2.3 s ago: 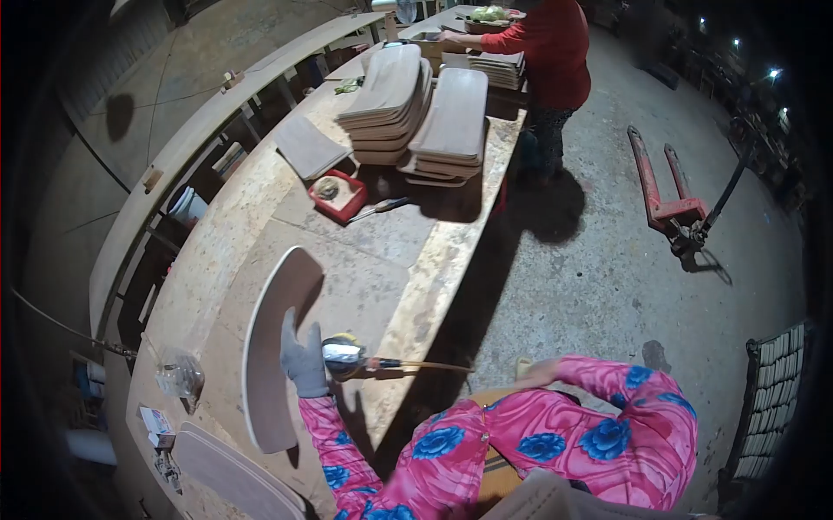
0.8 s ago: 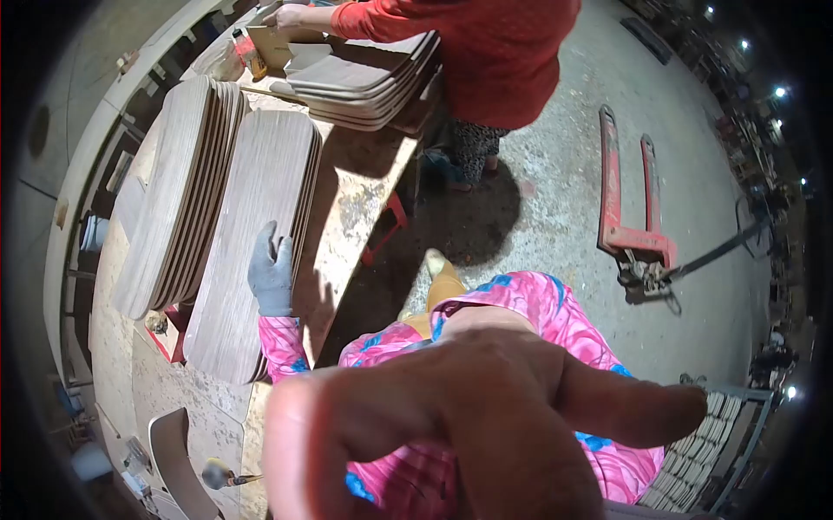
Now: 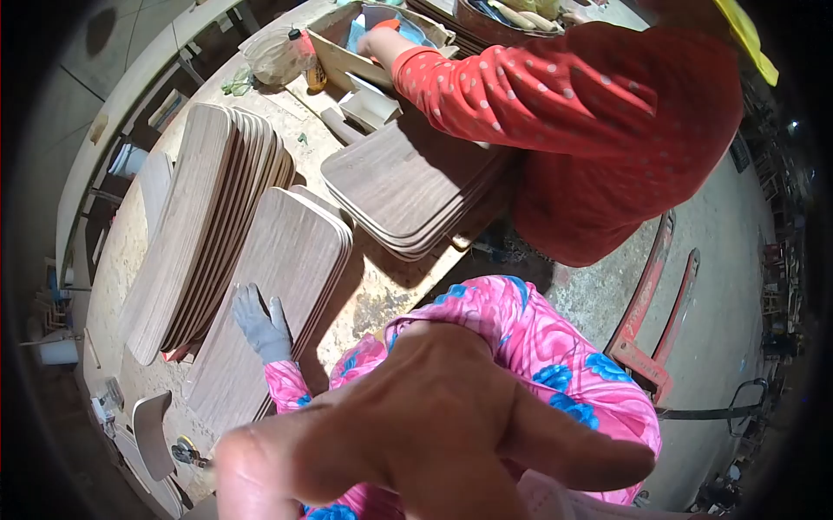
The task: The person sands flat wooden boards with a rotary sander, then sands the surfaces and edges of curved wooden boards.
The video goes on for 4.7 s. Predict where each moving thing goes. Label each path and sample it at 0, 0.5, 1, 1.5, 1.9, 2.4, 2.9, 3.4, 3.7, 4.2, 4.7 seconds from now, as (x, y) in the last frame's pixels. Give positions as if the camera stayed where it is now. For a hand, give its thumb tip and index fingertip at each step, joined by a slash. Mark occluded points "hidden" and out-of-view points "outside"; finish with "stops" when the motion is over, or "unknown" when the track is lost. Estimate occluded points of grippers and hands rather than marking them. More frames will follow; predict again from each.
right hand: outside/(278, 501) (380, 379)/(250, 402) (439, 204)/(295, 264) (457, 152)/(316, 211) (451, 168)/(303, 253) (418, 218)/(274, 323) (418, 242)/(273, 363) (437, 239)/(286, 383) (439, 238)/(283, 392) (431, 240)/(268, 408) (277, 399)/(209, 397)

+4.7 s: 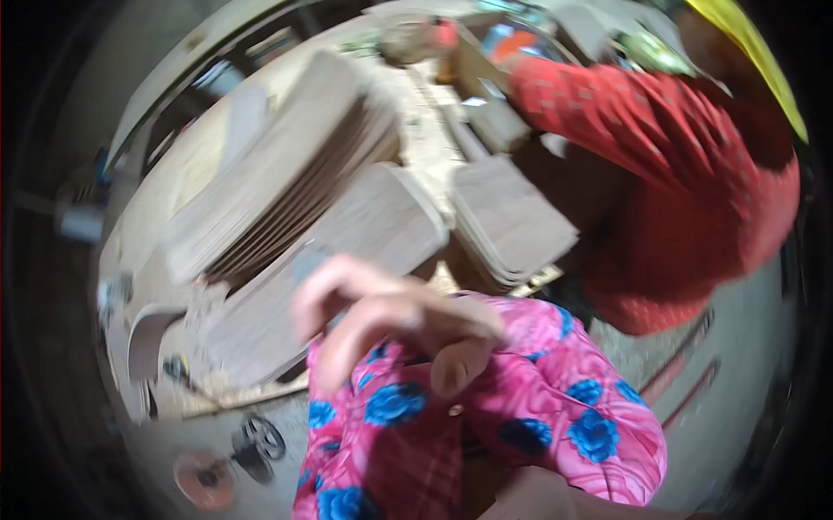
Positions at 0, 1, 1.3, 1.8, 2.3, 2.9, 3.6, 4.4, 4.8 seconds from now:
rotary air sander with yellow pad: (176, 369) (176, 369) (176, 369) (176, 369) (176, 369) (174, 371) (144, 352) (128, 356) (127, 359)
left hand: (350, 269)/(332, 244) (324, 451)/(312, 449) (411, 480)/(400, 479) (387, 503)/(379, 500) (291, 486)/(293, 483) (173, 426)/(166, 422) (147, 386)/(143, 375) stops
right hand: (465, 416)/(326, 383) (387, 444)/(362, 429) (379, 481)/(356, 467) (311, 506)/(288, 499) (211, 410)/(195, 392) (175, 380)/(162, 361) (143, 362)/(131, 349) (130, 365)/(118, 355) (123, 366)/(117, 355)

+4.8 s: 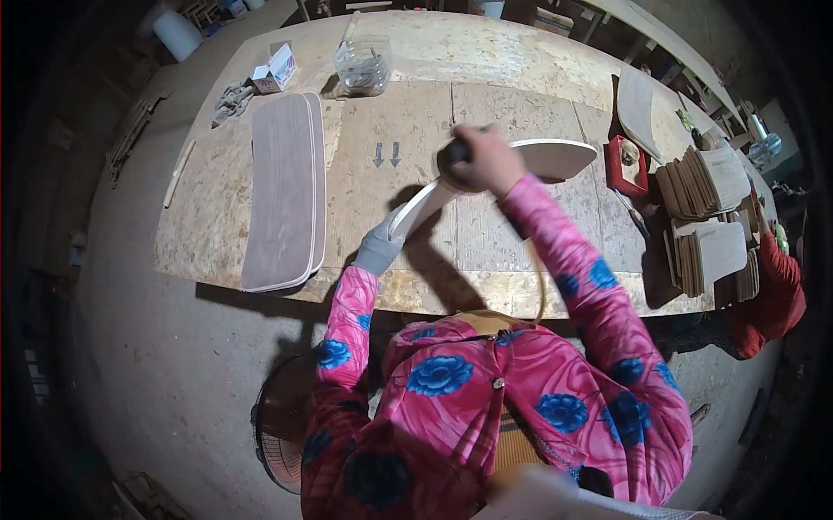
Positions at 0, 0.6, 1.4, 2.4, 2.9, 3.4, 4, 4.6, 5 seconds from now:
curved wooden board: (471, 173) (467, 175) (460, 180) (471, 172) (488, 165) (496, 163) (489, 163) (461, 152) (464, 156)
rotary air sander with yellow pad: (459, 161) (567, 138) (534, 133) (574, 139) (443, 179) (607, 165) (570, 298) (562, 287) (559, 288)
left hand: (402, 234)/(401, 207) (402, 236)/(399, 210) (404, 234)/(400, 213) (403, 234)/(400, 217) (399, 237)/(394, 219) (405, 239)/(398, 215) (498, 153)/(471, 137) (475, 124)/(472, 108) (472, 168)/(472, 167)
right hand: (460, 165)/(459, 136) (555, 134)/(558, 110) (520, 130)/(520, 107) (569, 134)/(579, 113) (446, 200)/(443, 170) (609, 167)/(622, 151) (564, 306)/(573, 286) (557, 293)/(573, 275) (555, 294)/(572, 275)

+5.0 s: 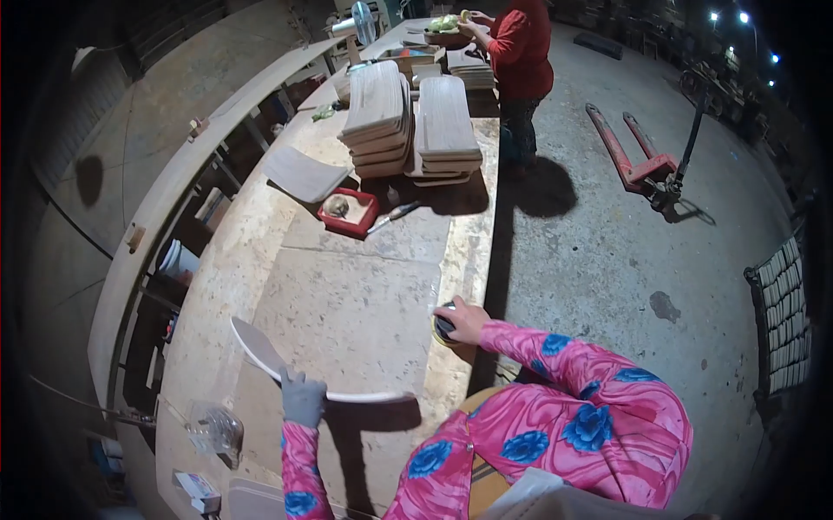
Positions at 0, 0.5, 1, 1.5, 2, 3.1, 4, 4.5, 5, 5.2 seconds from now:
curved wooden board: (310, 390) (422, 326) (437, 317) (437, 310) (443, 307) (443, 306) (440, 317) (446, 307) stops
rotary air sander with yellow pad: (448, 324) (542, 246) (509, 255) (512, 250) (531, 254) (520, 245) (511, 242) (526, 259) (496, 252) (522, 242)
left hand: (321, 395)/(320, 394) (443, 320)/(435, 314) (464, 313)/(452, 308) stops
right hand: (451, 332)/(436, 313) (549, 251)/(551, 220) (519, 259)/(509, 234) (519, 253)/(504, 230) (532, 247)/(524, 234) (524, 257)/(523, 232) (517, 250)/(502, 229) (526, 249)/(517, 241) (504, 255)/(480, 234) (521, 241)/(507, 227)

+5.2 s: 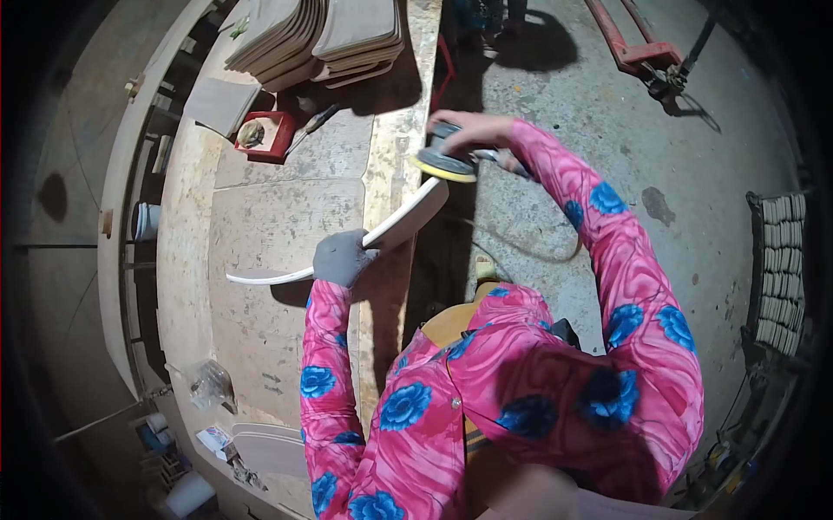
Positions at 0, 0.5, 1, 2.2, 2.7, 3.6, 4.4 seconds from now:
curved wooden board: (354, 252) (342, 244) (351, 234) (339, 265) (355, 262) (357, 257) (351, 254)
rotary air sander with yellow pad: (445, 155) (402, 181) (460, 178) (395, 203) (461, 184) (458, 184) (461, 173)
left hand: (377, 249)/(367, 242) (377, 242)/(363, 231) (380, 232)/(363, 223) (371, 256)/(364, 246) (377, 259)/(368, 248) (381, 255)/(366, 249) (377, 255)/(362, 245)
right hand: (441, 156)/(426, 134) (413, 200)/(394, 166) (462, 167)/(465, 153) (401, 218)/(374, 192) (462, 178)/(453, 161) (457, 179)/(447, 163) (458, 173)/(449, 150)

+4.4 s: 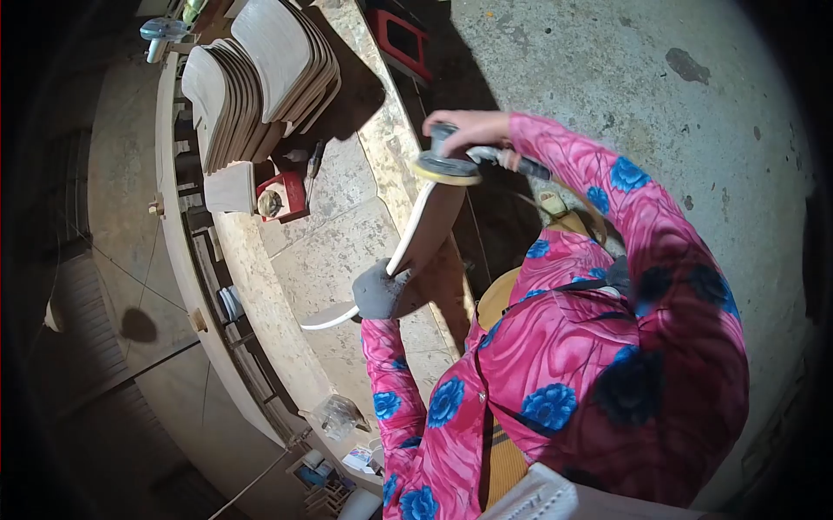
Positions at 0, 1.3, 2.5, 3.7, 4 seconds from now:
rotary air sander with yellow pad: (446, 156) (410, 185) (446, 178) (421, 174) (407, 189)
left hand: (411, 269)/(395, 264) (412, 274)/(399, 268) (388, 302)/(371, 302) stops
right hand: (441, 160)/(425, 138) (412, 186)/(384, 163) (441, 170)/(431, 153) (417, 172)/(401, 152) (406, 189)/(381, 168)

